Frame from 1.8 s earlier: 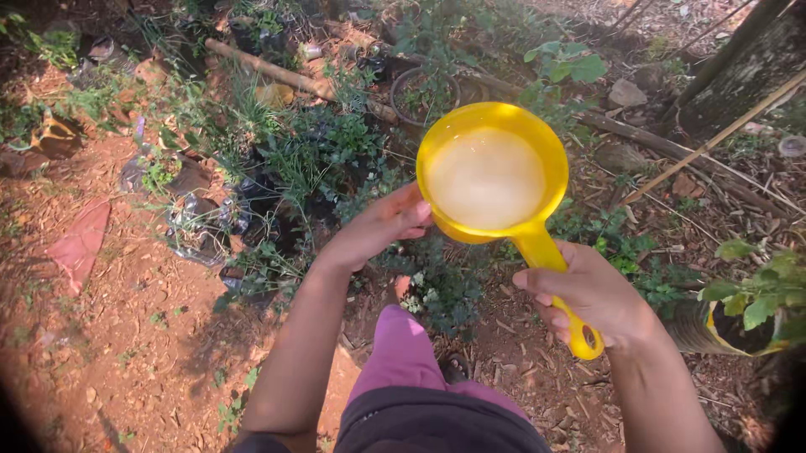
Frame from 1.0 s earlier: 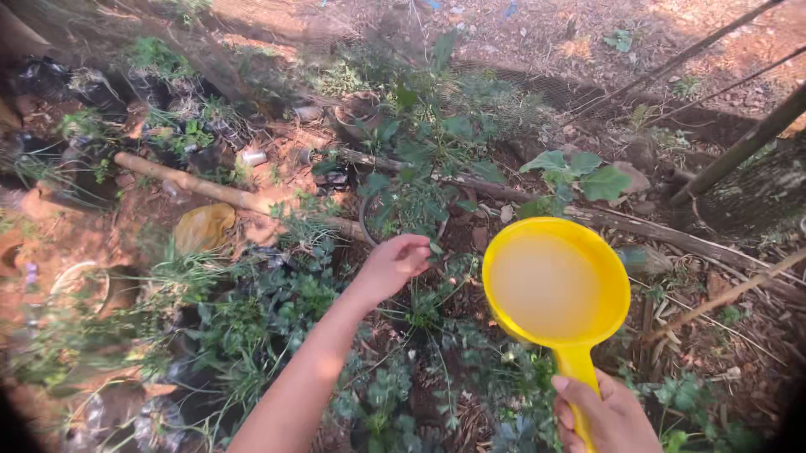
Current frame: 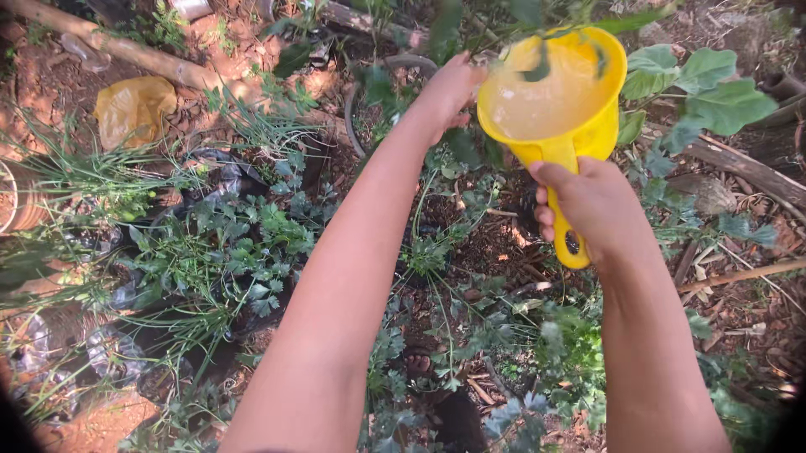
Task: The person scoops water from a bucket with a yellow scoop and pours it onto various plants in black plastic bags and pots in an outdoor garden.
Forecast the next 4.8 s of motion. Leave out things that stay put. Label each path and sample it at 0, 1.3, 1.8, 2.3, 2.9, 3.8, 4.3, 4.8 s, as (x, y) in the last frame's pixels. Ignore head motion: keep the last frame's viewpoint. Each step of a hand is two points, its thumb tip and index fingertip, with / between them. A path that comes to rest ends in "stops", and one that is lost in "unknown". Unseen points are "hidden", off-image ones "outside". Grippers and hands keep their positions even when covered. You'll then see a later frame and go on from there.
yellow plastic water scoop: (554, 103) (776, 260) outside outside (746, 429) outside outside outside
left hand: (481, 71)/(471, 61) (633, 182)/(631, 188) (691, 212)/(706, 212) (684, 248)/(694, 243) (608, 345)/(618, 342) (680, 416)/(683, 412) outside outside
right hand: (535, 168)/(536, 177) (734, 326)/(735, 342) (773, 340)/(763, 357) (788, 407)/(782, 428) outside outside outside outside

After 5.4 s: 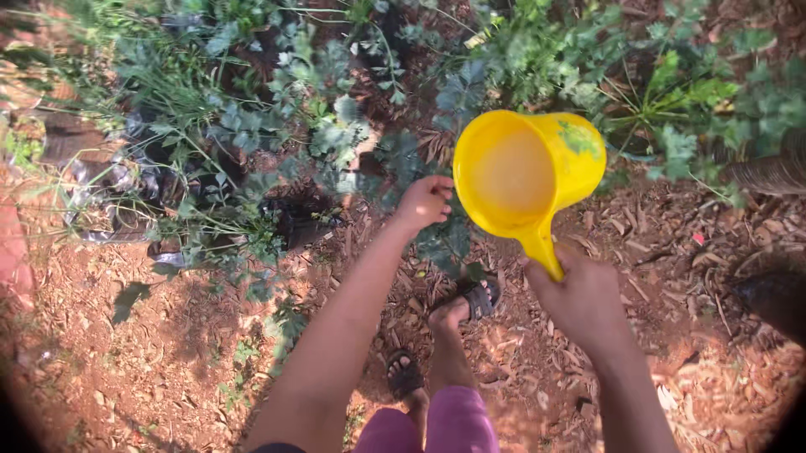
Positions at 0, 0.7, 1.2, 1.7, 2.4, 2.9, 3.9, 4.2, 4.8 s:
yellow plastic water scoop: (526, 174) (483, 189) (375, 113) (286, 40) (197, 181) (171, 202) (15, 9) outside outside
left hand: (443, 198)/(453, 186) (450, 204)/(452, 194) (362, 154)/(366, 143) (314, 107)/(314, 93) (256, 218)/(260, 210) (245, 222)/(248, 222) (160, 110)/(159, 100) (151, 82)/(148, 70) (96, 135)/(101, 128)
right hand: (528, 265)/(540, 260) (491, 266)/(504, 266) (398, 201)/(417, 203) (312, 116)/(331, 116) (232, 257)/(251, 252) (205, 264)/(223, 267) (80, 92)/(99, 85) (70, 62)/(81, 53) (19, 101)/(30, 88)

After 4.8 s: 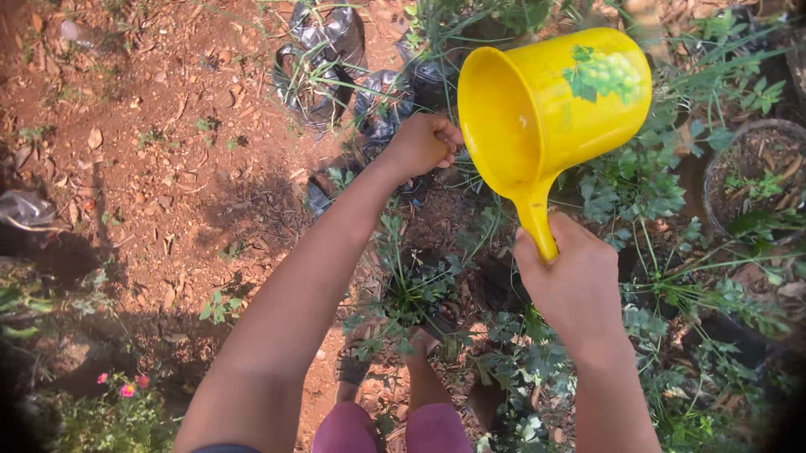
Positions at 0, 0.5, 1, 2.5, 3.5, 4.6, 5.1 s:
yellow plastic water scoop: (547, 116) (434, 96) (126, 315) outside outside outside outside
left hand: (448, 144)/(457, 142) (395, 145)/(387, 121) (137, 370)/(142, 340) outside outside outside outside
right hand: (522, 236)/(540, 237) (430, 221)/(446, 224) (182, 394)/(193, 391) outside outside outside outside

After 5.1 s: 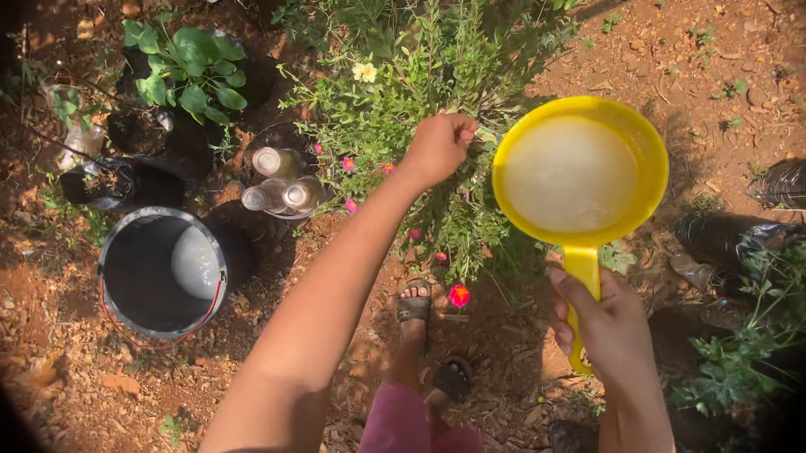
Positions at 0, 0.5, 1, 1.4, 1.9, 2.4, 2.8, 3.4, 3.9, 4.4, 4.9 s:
yellow plastic water scoop: (581, 179) (549, 140) (565, 132) (562, 129) (589, 174) (342, 291) outside outside outside outside outside
left hand: (464, 141)/(471, 133) (462, 153)/(470, 140) (472, 146)/(484, 141) (460, 137)/(470, 130) (418, 192)/(417, 166) (259, 388)/(264, 339) outside outside outside outside outside
right hand: (556, 279)/(558, 286) (534, 223)/(537, 235) (548, 215)/(553, 233) (544, 210)/(551, 226) (571, 282)/(581, 287) (408, 416)/(427, 414) outside outside (33, 426)/(41, 403) outside outside

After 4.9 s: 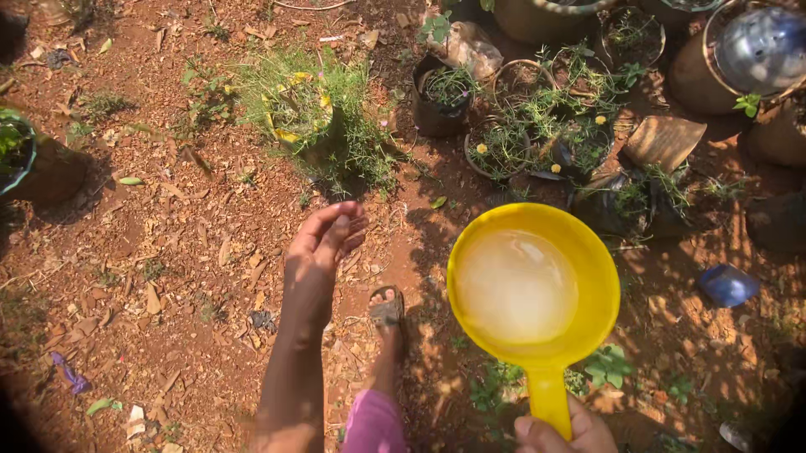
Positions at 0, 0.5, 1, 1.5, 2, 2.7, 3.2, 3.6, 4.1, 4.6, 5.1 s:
yellow plastic water scoop: (534, 292) (410, 100) (318, 4) outside outside outside outside outside outside outside outside
left hand: (343, 220)/(352, 208) (282, 82)/(289, 80) (303, 87)/(302, 76) (287, 85)/(291, 73) (339, 44)/(339, 39) (480, 40)/(471, 36) (468, 25)/(463, 19) (453, 18)/(453, 5) (524, 15)/(520, 19) outside/(614, 5) (609, 9)/outside
right hand: (527, 423)/(527, 396) (419, 183)/(428, 192) (337, 69)/(343, 69) (335, 56)/(346, 62) (442, 16)/(447, 29) outside/(581, 11) outside outside outside outside outside

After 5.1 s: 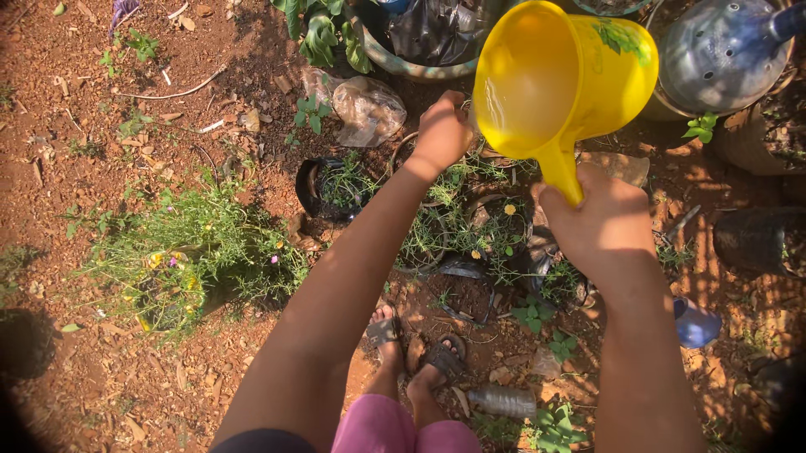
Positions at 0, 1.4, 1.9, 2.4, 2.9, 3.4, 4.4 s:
yellow plastic water scoop: (560, 83) (509, 235) (502, 231) (623, 233) (680, 235) (673, 226) (567, 333)
left hand: (474, 120)/(463, 99) (421, 232)/(423, 226) (430, 242)/(426, 221) (509, 247)/(510, 233) (556, 233)/(550, 222) (545, 212)/(542, 207) (486, 310)/(487, 291)
right hand: (543, 189)/(558, 180) (520, 339)/(537, 335) (521, 343)/(531, 325) (620, 355)/(632, 348) (648, 345)/(665, 348) (639, 331)/(653, 332) (545, 434)/(562, 436)

